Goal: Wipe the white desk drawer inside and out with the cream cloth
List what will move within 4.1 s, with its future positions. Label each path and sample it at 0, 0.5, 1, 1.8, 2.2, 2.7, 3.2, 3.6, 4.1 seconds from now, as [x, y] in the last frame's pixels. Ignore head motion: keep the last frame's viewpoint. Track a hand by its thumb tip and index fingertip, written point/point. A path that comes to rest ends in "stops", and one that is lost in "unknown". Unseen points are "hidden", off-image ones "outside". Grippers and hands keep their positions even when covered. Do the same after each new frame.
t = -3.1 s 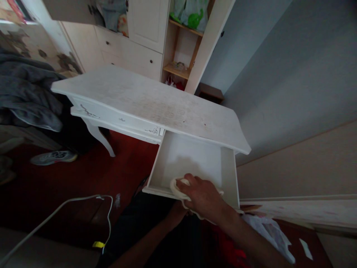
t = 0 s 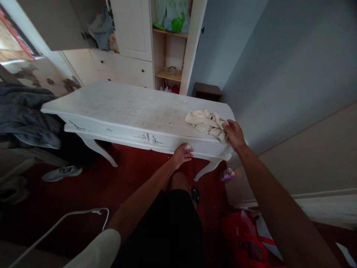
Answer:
cream cloth: [208, 124] [208, 124] [202, 121] [214, 167] [205, 156] [181, 152] [158, 147] [162, 151] [210, 158]
left hand: [186, 144]/[191, 149] [188, 143]/[190, 150] [153, 107]/[150, 111] [148, 105]/[146, 108] stops
right hand: [223, 124]/[226, 120] [221, 124]/[224, 120] [206, 118]/[221, 110] [217, 160]/[221, 152] [213, 148]/[219, 146] [178, 149]/[191, 144] [153, 149]/[159, 141] [161, 157]/[163, 146] [212, 160]/[216, 151]

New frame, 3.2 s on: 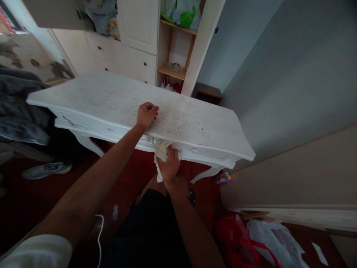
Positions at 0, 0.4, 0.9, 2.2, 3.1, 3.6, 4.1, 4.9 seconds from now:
cream cloth: [163, 152] [166, 156] [214, 166] [256, 102] [215, 126] stops
right hand: [158, 154]/[165, 145] [165, 162]/[168, 150] [217, 168]/[221, 159] [256, 112]/[275, 97] unknown

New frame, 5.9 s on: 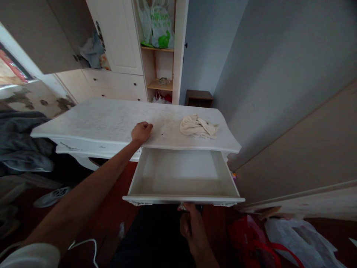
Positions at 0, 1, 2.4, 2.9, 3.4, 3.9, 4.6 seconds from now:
cream cloth: [197, 127] [197, 134] [159, 170] [163, 162] [208, 164] [196, 177] [174, 199]
white desk drawer: [182, 169] [182, 187] [189, 192] [189, 189] [181, 188] [175, 186] [181, 183]
left hand: [149, 125]/[148, 130] [202, 139]/[199, 130] [165, 179]/[156, 159] [168, 163]/[158, 148] [212, 175]/[208, 155] unknown

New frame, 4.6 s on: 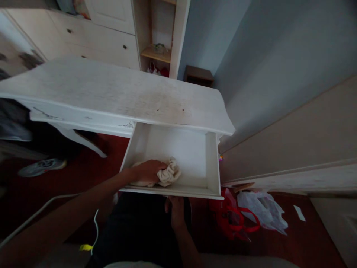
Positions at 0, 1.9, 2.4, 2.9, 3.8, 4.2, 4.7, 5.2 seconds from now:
cream cloth: [165, 173] [161, 142] [177, 148] [200, 151] [196, 149] [196, 148] [192, 174] [171, 170]
white desk drawer: [173, 160] [181, 167] [178, 166] [175, 165] [166, 161] [166, 161] [168, 160] [173, 159]
left hand: [161, 180]/[169, 175] [165, 144]/[163, 132] [178, 154]/[182, 143] [197, 154]/[206, 152] [203, 153]/[199, 135] [197, 155]/[206, 146] [194, 183]/[206, 184] [175, 183]/[186, 184]

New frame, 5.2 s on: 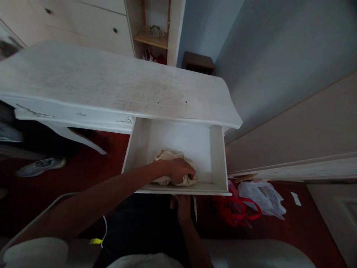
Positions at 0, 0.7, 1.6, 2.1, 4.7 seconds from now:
cream cloth: [175, 167] [154, 157] [153, 142] [125, 150] [158, 91]
white desk drawer: [177, 156] [184, 160] [183, 162] [183, 163] hidden
left hand: [180, 180]/[191, 181] [152, 171]/[163, 154] [156, 140]/[163, 134] [122, 149]/[140, 134] [161, 95]/[168, 80]
right hand: [176, 191]/[174, 205] [174, 190]/[171, 200] [175, 191]/[175, 188] [174, 192]/[173, 188] unknown

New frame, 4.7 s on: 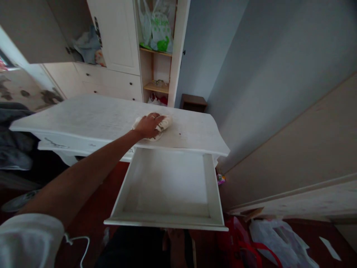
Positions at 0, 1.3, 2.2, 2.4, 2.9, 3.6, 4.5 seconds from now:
white desk drawer: hidden [171, 183] [170, 185] [170, 182] [173, 170] [174, 156] [173, 154]
left hand: [158, 129]/[164, 118] [129, 124]/[129, 124] stops

